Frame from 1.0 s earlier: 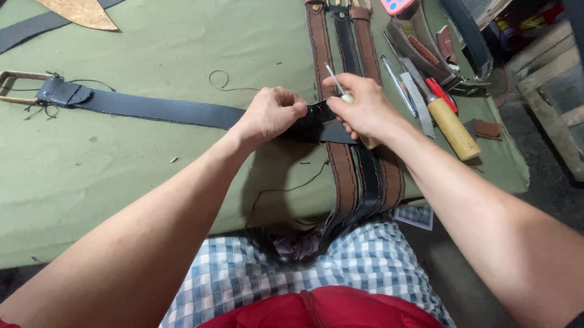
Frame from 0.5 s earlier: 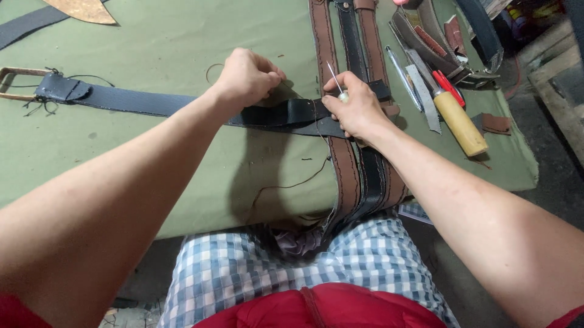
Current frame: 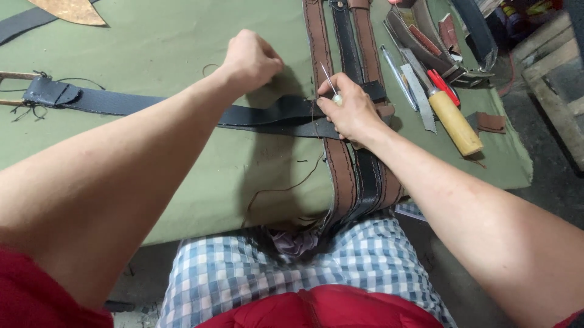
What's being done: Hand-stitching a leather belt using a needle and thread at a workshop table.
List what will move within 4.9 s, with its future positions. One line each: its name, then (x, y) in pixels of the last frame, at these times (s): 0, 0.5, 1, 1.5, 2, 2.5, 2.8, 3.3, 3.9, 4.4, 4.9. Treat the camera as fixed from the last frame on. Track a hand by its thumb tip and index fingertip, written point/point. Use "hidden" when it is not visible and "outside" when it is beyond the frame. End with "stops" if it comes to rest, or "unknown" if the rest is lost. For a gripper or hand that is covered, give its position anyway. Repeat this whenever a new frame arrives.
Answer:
awl with wooden handle: (341, 105) (339, 105) (356, 103) (355, 108) (356, 107) (358, 106) (364, 108) (405, 101) (373, 103) (371, 102) (343, 100)
needle with brown thread: (297, 89) (303, 106) (317, 102) (320, 107) (316, 105) (316, 104) (314, 104) (320, 106) (317, 107) stops
left hand: (278, 65)/(281, 67) (297, 112)/(293, 106) (311, 104)/(307, 104) (320, 112)/(310, 111) (304, 105)/(301, 105) (302, 106)/(298, 105) (298, 102)/(299, 98) (307, 102)/(305, 105) (307, 100)/(305, 103) (305, 100)/(302, 106) (309, 106)/(305, 111)
right hand: (321, 100)/(323, 94) (320, 105)/(315, 94) (334, 104)/(335, 105) (335, 108)/(338, 110) (335, 107)/(338, 109) (334, 107)/(338, 107) (343, 108)/(342, 102) (384, 107)/(384, 105) (351, 114)/(351, 110) (350, 112)/(352, 107) (324, 110)/(324, 94)

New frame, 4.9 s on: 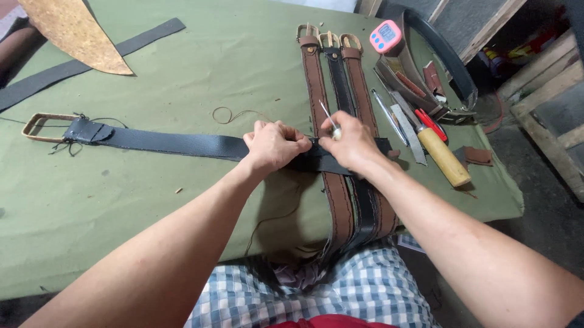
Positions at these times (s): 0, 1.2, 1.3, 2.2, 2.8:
awl with wooden handle: (339, 137) (345, 146) (351, 143) (327, 148) (351, 153)
needle with brown thread: (315, 139) (319, 140) (319, 138) (301, 137) (319, 138)
left hand: (309, 143)/(305, 147) (306, 130)/(303, 135) (304, 130)/(304, 135) (285, 123)/(299, 125) (309, 140)/(306, 146)
right hand: (323, 146)/(322, 132) (330, 146)/(330, 138) (336, 137)/(337, 133) (306, 143)/(314, 156) (329, 142)/(332, 141)

